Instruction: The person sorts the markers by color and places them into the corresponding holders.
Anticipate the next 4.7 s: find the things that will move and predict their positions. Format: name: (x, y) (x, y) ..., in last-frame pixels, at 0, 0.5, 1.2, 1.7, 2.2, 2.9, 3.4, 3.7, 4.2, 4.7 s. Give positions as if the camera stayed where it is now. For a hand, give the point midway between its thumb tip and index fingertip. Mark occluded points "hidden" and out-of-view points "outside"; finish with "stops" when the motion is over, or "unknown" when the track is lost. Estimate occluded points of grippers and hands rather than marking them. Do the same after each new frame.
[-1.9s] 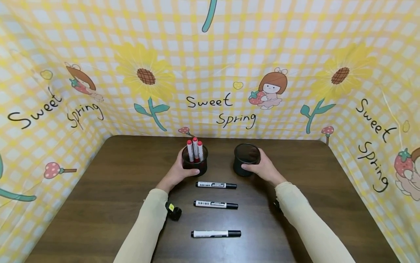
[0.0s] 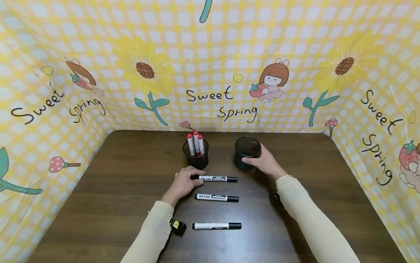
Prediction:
white marker with black cap: (217, 179) (215, 182) (216, 176) (220, 176) (219, 170) (232, 141) (242, 135) (243, 138) (244, 142) (245, 144)
left hand: (197, 176) (196, 178) (195, 175) (201, 166) (210, 156) (225, 129) (237, 121) (239, 126) (241, 129) (243, 132)

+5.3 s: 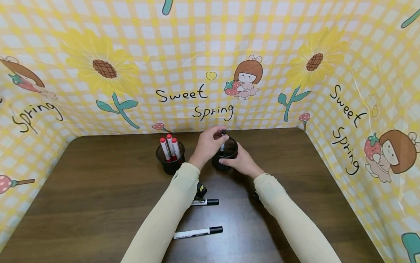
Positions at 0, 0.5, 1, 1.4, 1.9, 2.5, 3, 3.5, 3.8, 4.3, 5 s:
white marker with black cap: (198, 202) (198, 202) (198, 202) (198, 202) (198, 202) (195, 203) (196, 198) (196, 195) (189, 188) (196, 175) (205, 151)
left hand: (221, 132) (220, 130) (214, 131) (198, 164) (176, 194) (175, 205) (176, 198) (176, 187) (174, 175) (186, 156) (198, 133)

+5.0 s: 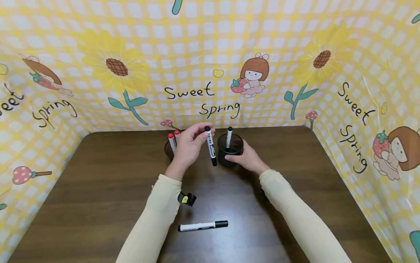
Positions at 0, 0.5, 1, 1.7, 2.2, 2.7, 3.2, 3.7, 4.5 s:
white marker with black cap: (211, 147) (220, 134) (221, 139) (222, 142) stops
left hand: (204, 129) (211, 120) (215, 126) (217, 130) (218, 132) (219, 131) (220, 131) (214, 129) (185, 219)

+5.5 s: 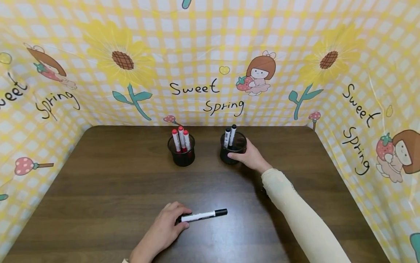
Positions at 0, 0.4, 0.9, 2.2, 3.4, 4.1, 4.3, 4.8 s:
white marker with black cap: (203, 216) (203, 210) (199, 201) (218, 139) (231, 143) stops
left hand: (185, 218) (185, 213) (182, 197) (208, 125) (228, 136) stops

